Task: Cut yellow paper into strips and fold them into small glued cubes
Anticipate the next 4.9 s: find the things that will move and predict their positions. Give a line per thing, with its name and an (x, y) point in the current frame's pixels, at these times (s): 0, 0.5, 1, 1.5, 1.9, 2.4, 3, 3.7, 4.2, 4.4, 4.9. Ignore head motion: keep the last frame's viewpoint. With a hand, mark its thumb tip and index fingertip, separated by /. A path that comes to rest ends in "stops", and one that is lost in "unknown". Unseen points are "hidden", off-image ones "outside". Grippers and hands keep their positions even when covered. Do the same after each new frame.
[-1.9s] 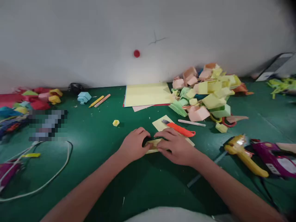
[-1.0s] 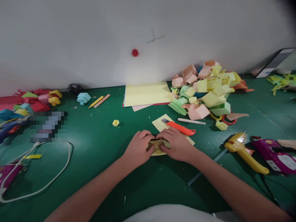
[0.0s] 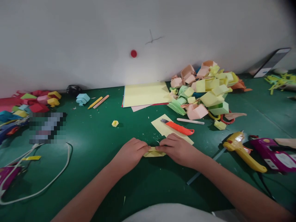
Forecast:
small folded yellow paper piece: (154, 152) (155, 153) (155, 153) (158, 151) (156, 151) (154, 152) (156, 144) (162, 129) (163, 133) (164, 133) (165, 138)
left hand: (145, 150)/(150, 150) (135, 161)/(148, 153) (140, 160)/(154, 150) (137, 158)/(150, 150) (139, 155)/(153, 147) (133, 155)/(146, 151) (148, 138)/(150, 140) (161, 128)/(160, 123) (160, 129)/(157, 134) (162, 132)/(159, 135) (160, 133)/(163, 134)
right hand: (165, 149)/(155, 149) (179, 158)/(162, 151) (169, 155)/(155, 147) (182, 154)/(163, 147) (175, 149)/(158, 144) (181, 149)/(162, 145) (161, 141)/(157, 141) (168, 128)/(166, 129) (167, 132)/(165, 132) (168, 132)/(166, 133) (169, 134)/(166, 135)

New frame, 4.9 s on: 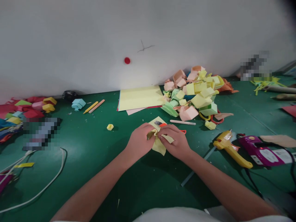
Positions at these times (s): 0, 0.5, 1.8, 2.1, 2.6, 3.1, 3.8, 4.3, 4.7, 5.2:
small folded yellow paper piece: (158, 139) (160, 142) (158, 134) (160, 135) (161, 142) (160, 142) (159, 137) (161, 134) (160, 140) (159, 143)
left hand: (153, 135)/(155, 136) (155, 135)/(158, 138) (156, 137)/(153, 126) (153, 134)/(153, 135) (154, 139)/(156, 140) (155, 136)/(153, 133) (157, 137)/(158, 134) (162, 134)/(159, 132) (156, 136)/(159, 134) (155, 136)/(156, 137)
right hand: (161, 135)/(158, 137) (159, 135)/(160, 135) (163, 131)/(162, 132) (164, 131)/(163, 131) (161, 136)/(160, 137) (161, 136)/(158, 137) (161, 136)/(160, 137) (162, 133)/(162, 133) (162, 135)/(160, 134) (161, 137)/(162, 139)

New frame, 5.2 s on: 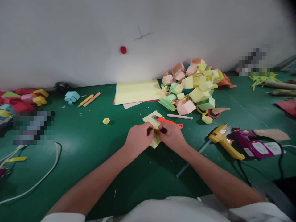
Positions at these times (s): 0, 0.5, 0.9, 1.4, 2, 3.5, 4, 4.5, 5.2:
small folded yellow paper piece: (155, 137) (155, 137) (156, 139) (153, 138) (158, 138) (157, 140) (154, 143) (156, 142) (156, 141)
left hand: (151, 130)/(152, 131) (151, 131)/(156, 130) (157, 131)/(157, 129) (152, 131)/(156, 131) (153, 130)/(159, 127) (151, 132)/(156, 131) (148, 134)/(152, 136) (149, 134)/(148, 138) (148, 135)/(145, 139)
right hand: (158, 131)/(158, 133) (158, 131)/(160, 131) (158, 132)/(158, 130) (157, 132)/(155, 126) (157, 126)/(153, 126) (155, 129)/(153, 129) (154, 132)/(151, 131) stops

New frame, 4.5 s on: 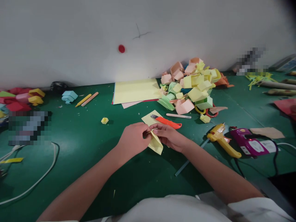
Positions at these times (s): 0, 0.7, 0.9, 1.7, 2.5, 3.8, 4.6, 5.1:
small folded yellow paper piece: (155, 142) (155, 141) (156, 137) (157, 122) (151, 129) (153, 132) (154, 128) (153, 127)
left hand: (147, 134)/(147, 137) (146, 135)/(144, 139) (150, 132)/(149, 134) (151, 131)/(148, 127) (152, 129)/(149, 130) (150, 126)/(147, 129) (153, 132)/(155, 124) (150, 123)/(148, 123)
right hand: (152, 131)/(149, 130) (151, 131)/(148, 131) (153, 128)/(151, 128) (158, 132)/(154, 132) (155, 131)/(152, 130) (159, 131)/(154, 132) (159, 128)/(157, 123) (160, 125)/(156, 125)

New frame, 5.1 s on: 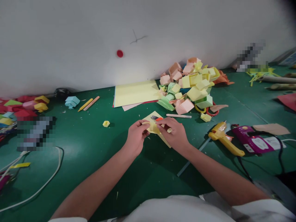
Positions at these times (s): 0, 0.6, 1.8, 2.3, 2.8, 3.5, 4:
small folded yellow paper piece: (154, 128) (155, 127) (157, 129) (155, 129) (155, 128) (157, 131) (154, 134)
left hand: (150, 124)/(149, 124) (156, 126)/(158, 124) (154, 130)/(157, 124) (152, 129)/(154, 121) (154, 130)/(149, 116) (154, 134)/(156, 136) (152, 134)/(151, 135)
right hand: (160, 125)/(156, 125) (160, 127)/(159, 126) (161, 129)/(156, 123) (156, 130)/(155, 124) (159, 131)/(159, 130) (160, 130)/(161, 129) (157, 134)/(156, 133)

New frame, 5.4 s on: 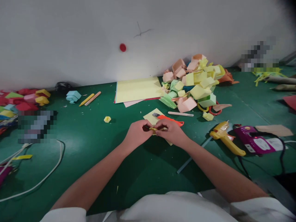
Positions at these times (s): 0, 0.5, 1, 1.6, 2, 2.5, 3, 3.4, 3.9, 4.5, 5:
left hand: (153, 131)/(152, 131) (153, 128)/(153, 126) (155, 128)/(154, 125) (154, 131)/(150, 133) (150, 133)/(149, 135) (151, 132)/(148, 132) (148, 134)/(149, 133) (147, 130)/(149, 131) (148, 130)/(150, 132) (149, 128)/(152, 127) (150, 127)/(153, 127)
right hand: (154, 133)/(155, 130) (157, 126)/(156, 126) (158, 125)/(157, 124) (154, 132)/(156, 130) (154, 135)/(154, 134) (155, 132)/(152, 133) (155, 131)/(150, 128) (154, 131)/(151, 123) (152, 131)/(150, 123) (153, 131)/(151, 125) (155, 127)/(151, 128)

